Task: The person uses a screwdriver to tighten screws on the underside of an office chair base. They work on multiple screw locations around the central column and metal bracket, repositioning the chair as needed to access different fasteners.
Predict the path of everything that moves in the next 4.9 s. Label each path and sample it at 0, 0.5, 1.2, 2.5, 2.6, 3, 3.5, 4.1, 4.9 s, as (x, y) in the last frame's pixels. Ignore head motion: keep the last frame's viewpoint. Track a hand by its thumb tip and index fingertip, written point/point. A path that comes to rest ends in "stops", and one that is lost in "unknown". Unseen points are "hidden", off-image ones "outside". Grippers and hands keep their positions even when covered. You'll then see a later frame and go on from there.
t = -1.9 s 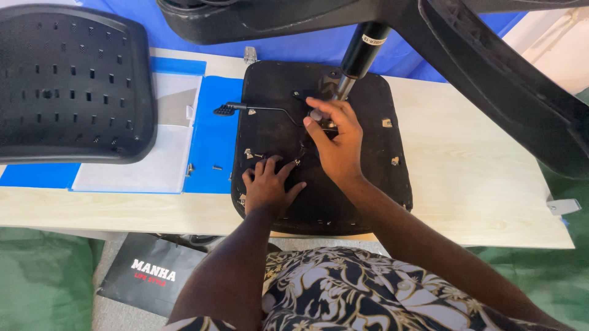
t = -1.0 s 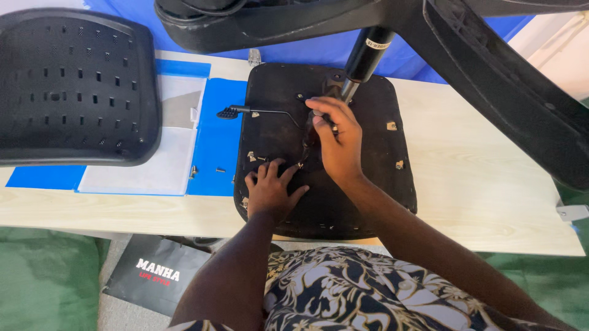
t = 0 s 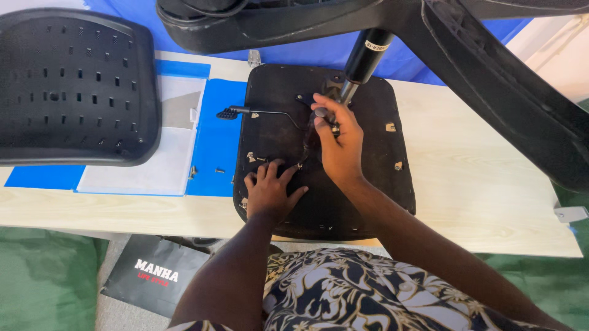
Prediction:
right hand: (319, 121)/(317, 101) (316, 122)/(318, 102) (320, 121)/(319, 102) (308, 124)/(310, 110) (309, 124)/(310, 110) (310, 123)/(312, 109) (313, 123)/(312, 108) (311, 124)/(313, 110) (318, 121)/(317, 101)

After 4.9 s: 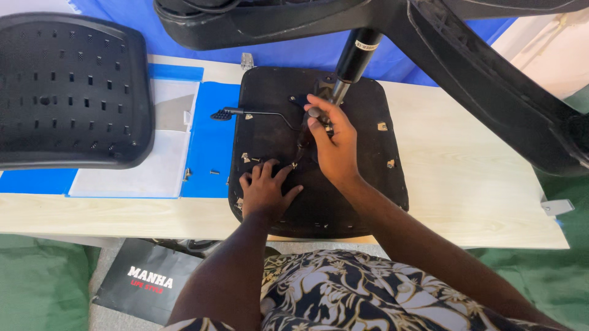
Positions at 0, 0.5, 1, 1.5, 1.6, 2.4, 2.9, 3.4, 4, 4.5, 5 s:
right hand: (311, 120)/(310, 100) (308, 122)/(309, 101) (308, 121)/(310, 100) (311, 121)/(310, 100) (317, 119)/(311, 99) (299, 125)/(299, 111) (305, 120)/(302, 106) (310, 118)/(305, 103) (301, 122)/(303, 105) (310, 118)/(309, 96) (305, 121)/(306, 101)

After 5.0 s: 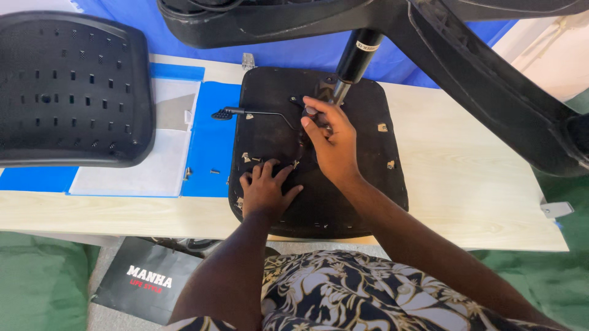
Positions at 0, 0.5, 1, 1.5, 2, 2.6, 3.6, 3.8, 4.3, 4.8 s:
red and black screwdriver: (306, 131) (306, 133) (308, 131) (310, 130) (307, 130) (308, 133) (365, 145) (378, 148) (386, 146) (384, 143)
long metal screw: (295, 164) (295, 164) (294, 164) (293, 164) (293, 163) (294, 164) (281, 163) (284, 162) (282, 165) hidden
left hand: (301, 189)/(290, 167) (301, 189)/(290, 167) (301, 189)/(290, 166) (302, 190)/(289, 167) (302, 188)/(289, 165) (296, 170)/(290, 164) (287, 164)/(281, 157) (289, 165)/(281, 157) (291, 161)/(281, 159) (303, 168)/(287, 155)
right hand: (305, 122)/(306, 102) (306, 122)/(304, 106) (315, 118)/(309, 101) (318, 117)/(312, 98) (308, 120)/(310, 99) (313, 127)/(308, 108) (354, 152)/(368, 123) (370, 151)/(390, 123) (380, 147)/(396, 125) (378, 146)/(393, 123)

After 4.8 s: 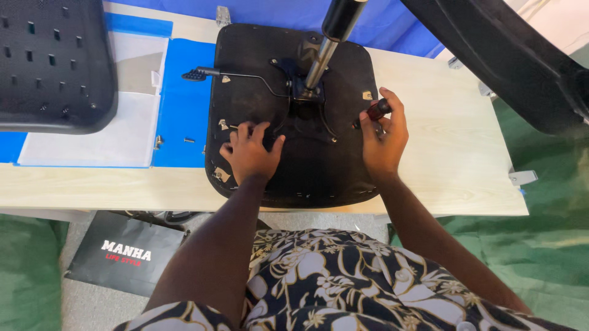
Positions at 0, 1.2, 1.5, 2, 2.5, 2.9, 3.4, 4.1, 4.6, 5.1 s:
red and black screwdriver: (371, 113) (365, 118) (357, 119) (359, 119) (365, 114) (364, 119) (363, 120) (356, 119) (361, 115) (356, 113)
left hand: (283, 138)/(266, 124) (315, 164)/(306, 130) (316, 164)/(305, 130) (316, 163)/(307, 130) (317, 163)/(307, 130) (317, 163)/(307, 131) (318, 162)/(309, 129) (324, 163)/(319, 136) stops
right hand: (364, 116)/(382, 91) (386, 92)/(380, 105) (364, 91)/(367, 112) (362, 98)/(373, 117) (378, 82)/(379, 94) (387, 88)/(373, 109) (381, 89)/(371, 110) (375, 90)/(370, 112) (378, 87)/(375, 93) (369, 93)/(371, 85)

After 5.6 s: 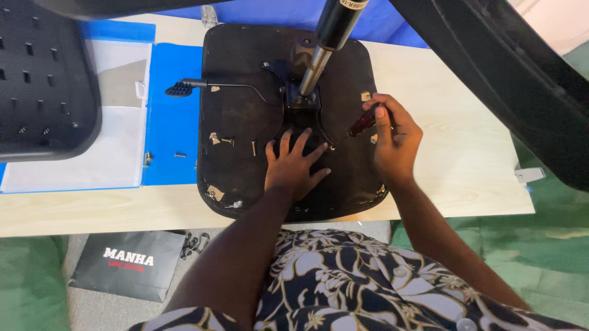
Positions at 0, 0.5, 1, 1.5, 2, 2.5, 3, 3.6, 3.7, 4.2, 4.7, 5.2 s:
right hand: (379, 109)/(373, 98) (369, 107)/(373, 98) (374, 110)/(381, 98) (376, 111)/(371, 98) (367, 112)/(361, 98) (375, 109)/(387, 97) (382, 109)/(380, 96) (370, 110)/(372, 94) (372, 108)/(371, 93) (378, 108)/(384, 96) (374, 102)/(381, 90) (379, 106)/(388, 95)

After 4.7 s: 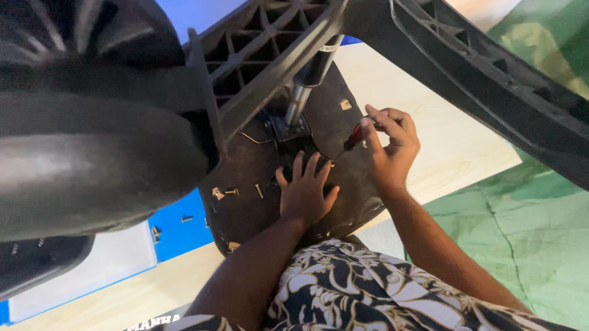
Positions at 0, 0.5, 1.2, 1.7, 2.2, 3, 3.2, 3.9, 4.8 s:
red and black screwdriver: (356, 137) (360, 139) (355, 141) (355, 149) (356, 151) (359, 148) (352, 151) stops
right hand: (364, 123)/(368, 110) (369, 124)/(375, 112) (362, 130)/(365, 119) (362, 138)/(365, 126) (364, 138)/(367, 127) (377, 139)/(371, 126) (361, 141)/(364, 129) (358, 138)/(364, 126) (369, 139)/(365, 124)

